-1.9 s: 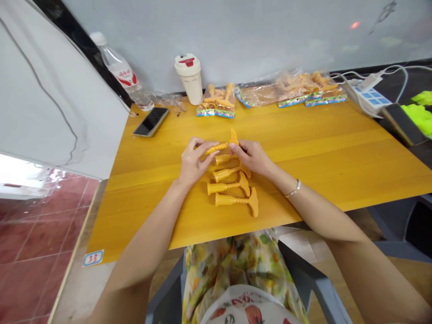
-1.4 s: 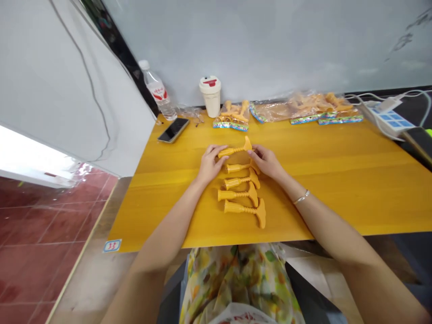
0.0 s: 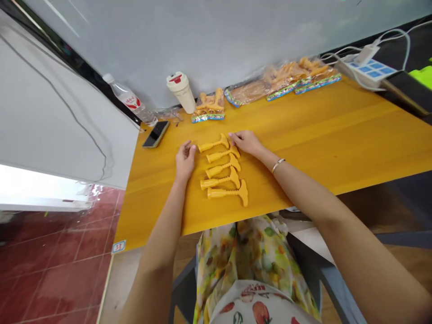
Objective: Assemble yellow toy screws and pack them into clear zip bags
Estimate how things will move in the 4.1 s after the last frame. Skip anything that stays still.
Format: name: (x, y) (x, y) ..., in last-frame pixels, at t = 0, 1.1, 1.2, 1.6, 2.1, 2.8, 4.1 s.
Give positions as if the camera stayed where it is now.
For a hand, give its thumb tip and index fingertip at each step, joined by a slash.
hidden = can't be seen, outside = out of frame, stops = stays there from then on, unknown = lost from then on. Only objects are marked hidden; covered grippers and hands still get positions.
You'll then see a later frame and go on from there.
left hand: (195, 145)/(191, 141) (197, 145)/(195, 141) (197, 146)/(195, 141) (197, 146)/(194, 141) (196, 147)/(194, 142) (190, 134)/(189, 129) (180, 122)/(179, 119)
right hand: (228, 133)/(233, 146) (230, 134)/(236, 146) (229, 133)/(236, 146) (238, 123)/(243, 129) (242, 128)/(242, 132) (237, 126)/(241, 133) (233, 129)/(241, 134)

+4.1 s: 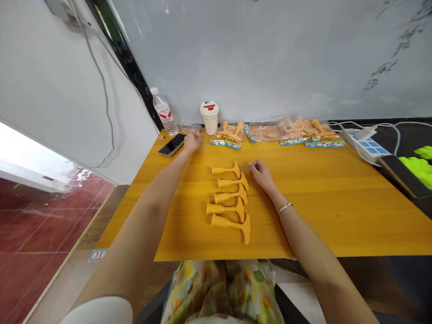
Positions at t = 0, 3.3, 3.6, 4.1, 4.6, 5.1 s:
clear zip bag with colorful header: (263, 132) (263, 132) (263, 132) (273, 123) (192, 166) (191, 164)
right hand: (248, 163)/(252, 169) (271, 173)/(267, 164) (275, 151)/(272, 150) (274, 141)/(271, 136) (204, 182)/(199, 181) (232, 169)/(232, 163)

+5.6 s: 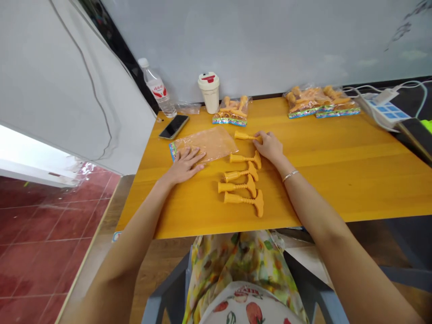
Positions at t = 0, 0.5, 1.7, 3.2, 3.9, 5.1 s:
yellow toy hammer with ridged handle: (248, 137) (249, 137) (236, 141) hidden (219, 152) (209, 161)
clear zip bag with colorful header: (204, 146) (201, 150) (201, 150) (211, 161) (223, 151) (219, 156)
left hand: (203, 164)/(204, 152) (231, 139)/(223, 139) (217, 138)/(216, 143) (246, 155)/(244, 159) (217, 138)/(216, 135) (193, 147)/(198, 146)
right hand: (254, 141)/(255, 138) (255, 141)/(256, 137) (243, 146)/(244, 141) unknown

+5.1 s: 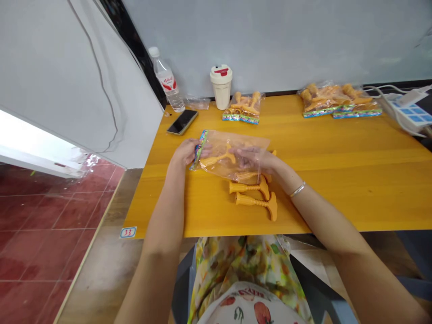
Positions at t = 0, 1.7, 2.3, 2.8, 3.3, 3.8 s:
yellow toy hammer with ridged handle: (219, 159) (198, 164) stops
yellow toy hammer with ridged handle: (257, 155) (257, 155) (257, 155) (257, 155) (259, 152) (250, 148)
clear zip bag with colorful header: (229, 155) (209, 152) (208, 152) stops
left hand: (202, 144)/(207, 142) (184, 141)/(186, 140) (239, 157)/(238, 157) (235, 158)/(236, 157) (231, 151)/(231, 155) (232, 148)/(233, 152)

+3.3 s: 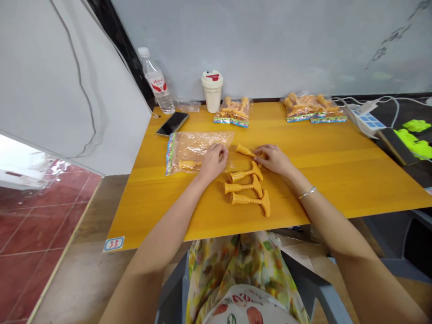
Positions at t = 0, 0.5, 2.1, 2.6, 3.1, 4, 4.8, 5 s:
yellow toy hammer with ridged handle: (250, 153) (242, 149) hidden (216, 149) stops
yellow toy hammer with ridged handle: (246, 174) (246, 174) (246, 174) (246, 174) (245, 176) (229, 147) (219, 148) (219, 144)
clear zip bag with colorful header: (199, 153) (199, 152) (205, 149) (209, 154) (206, 152) (212, 155) (215, 157) (216, 157)
left hand: (224, 152)/(225, 156) (226, 149)/(227, 153) (236, 156)/(238, 158) (220, 146)/(217, 142) (192, 145)/(185, 138) (200, 147)/(195, 139) (204, 148)/(197, 139) (204, 148)/(198, 139)
right hand: (255, 159)/(254, 154) (246, 154)/(246, 151) unknown

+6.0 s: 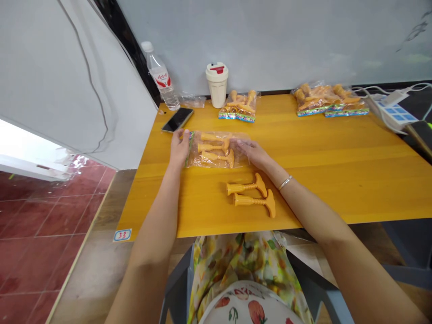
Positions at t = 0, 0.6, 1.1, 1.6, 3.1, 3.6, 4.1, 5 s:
yellow toy hammer with ridged handle: (247, 186) (247, 186) (247, 186) (247, 186) (272, 128) (267, 132) (250, 140) (217, 155)
clear zip bag with colorful header: (217, 150) (218, 150) (218, 151) (216, 151) (214, 152) (209, 153) (208, 152) (222, 150)
left hand: (187, 129)/(186, 130) (188, 130)/(187, 131) (194, 132)/(189, 130) (193, 131)/(190, 131) (256, 151)/(247, 140) (238, 151)/(237, 148) (236, 142)/(238, 144) (260, 142)/(260, 146)
right hand: (234, 140)/(230, 142) (228, 148)/(223, 141) (243, 140)/(240, 143) (236, 142)/(231, 150) (282, 122)/(288, 127) (280, 129)/(283, 129) unknown

